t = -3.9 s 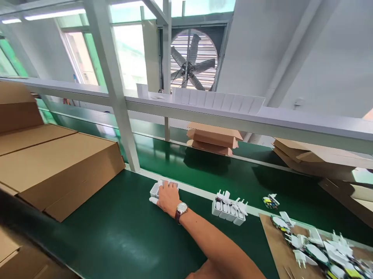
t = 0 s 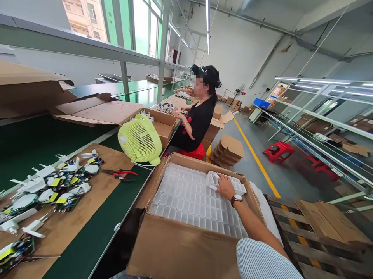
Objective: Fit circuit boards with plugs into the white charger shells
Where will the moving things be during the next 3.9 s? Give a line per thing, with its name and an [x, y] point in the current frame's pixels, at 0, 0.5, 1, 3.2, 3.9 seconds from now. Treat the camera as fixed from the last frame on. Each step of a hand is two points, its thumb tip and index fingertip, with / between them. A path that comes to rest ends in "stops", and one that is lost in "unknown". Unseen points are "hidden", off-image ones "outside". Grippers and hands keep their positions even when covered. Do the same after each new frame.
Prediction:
row of white charger shells: [224, 184] [158, 255] hidden hidden hidden
bunch of white charger shells: hidden hidden hidden [231, 189] [70, 192]
circuit board with white plug: [20, 244] [82, 201] [67, 187] stops

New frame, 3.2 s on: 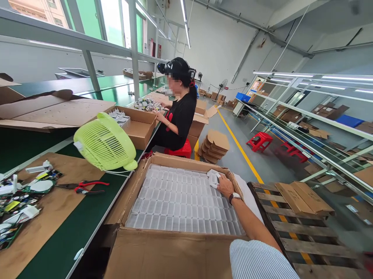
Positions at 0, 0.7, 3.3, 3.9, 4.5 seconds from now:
bunch of white charger shells: [214, 179] [21, 217] hidden hidden hidden
right hand: [185, 177]/[189, 172] outside outside unknown

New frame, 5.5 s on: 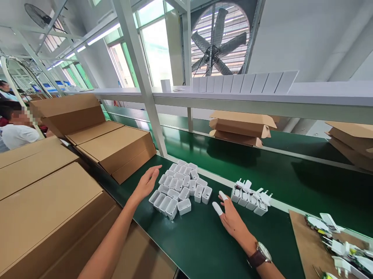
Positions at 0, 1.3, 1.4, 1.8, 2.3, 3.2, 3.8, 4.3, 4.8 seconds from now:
row of white charger shells: [164, 204] [164, 204] [164, 204] [164, 204] [164, 204] [164, 204] [165, 200] [165, 192] [164, 191]
pair of white charger shells: hidden hidden hidden [170, 176] [165, 177] [155, 181] stops
left hand: [132, 166]/[136, 164] [145, 164]/[141, 161] stops
right hand: [191, 201]/[190, 188] [191, 211]/[189, 197] [191, 211]/[189, 197] [191, 210]/[188, 196] [190, 210]/[187, 196] stops

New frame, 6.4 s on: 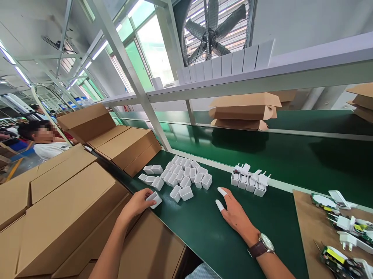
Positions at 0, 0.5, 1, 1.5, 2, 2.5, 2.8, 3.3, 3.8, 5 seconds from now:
white charger shell: [186, 193] [186, 193] [186, 193] [186, 193] [186, 193] [186, 193] [186, 193] [186, 193] [186, 193] [200, 207]
pair of white charger shells: [147, 179] [149, 178] [151, 179] [149, 177] [146, 188] [167, 205] [168, 199] [171, 196] [171, 196] hidden
white charger shell: [154, 200] [150, 194] [147, 188] hidden hidden hidden hidden hidden hidden hidden
left hand: [129, 195]/[126, 192] [120, 177]/[124, 169] [115, 190]/[123, 177] [120, 179]/[126, 168] [121, 191]/[119, 176] [140, 206]/[144, 189] [143, 196]/[143, 185] [144, 196]/[145, 179] [134, 164]/[131, 159] [176, 190]/[173, 193]
right hand: [194, 197]/[190, 185] [194, 197]/[190, 185] [195, 197]/[192, 186] [196, 197]/[192, 186] [194, 197]/[191, 187] [194, 196]/[190, 186] [193, 196]/[189, 186] [194, 197]/[189, 186] [193, 197]/[188, 186] [208, 202]/[206, 192]

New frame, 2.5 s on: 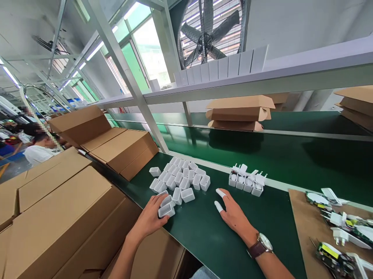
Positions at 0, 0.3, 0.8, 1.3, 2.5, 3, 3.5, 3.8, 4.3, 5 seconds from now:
white charger shell: [188, 195] [188, 195] [188, 195] [188, 195] [200, 208] [260, 236] [270, 237] stops
pair of white charger shells: [166, 207] [167, 201] [170, 198] [170, 198] hidden hidden hidden hidden hidden hidden
circuit board with white plug: [332, 255] [332, 255] [332, 255] [332, 255] [332, 255] outside outside [304, 260] stops
circuit board with white plug: hidden hidden hidden hidden outside outside outside outside [370, 170] outside
left hand: [138, 209]/[142, 192] [141, 199]/[141, 188] [142, 199]/[143, 182] [131, 166]/[128, 162] [175, 192]/[172, 195] [219, 216]/[206, 212] [210, 209]/[210, 201] [217, 214]/[218, 199] [225, 214]/[225, 196] [224, 207]/[228, 196]
right hand: [192, 198]/[188, 187] [192, 198]/[187, 187] [192, 198]/[187, 187] [191, 198]/[186, 187] [207, 203]/[204, 193] [311, 267]/[296, 246] [268, 250]/[258, 227] [257, 241]/[254, 212] [276, 165]/[280, 159] [295, 178]/[297, 172]

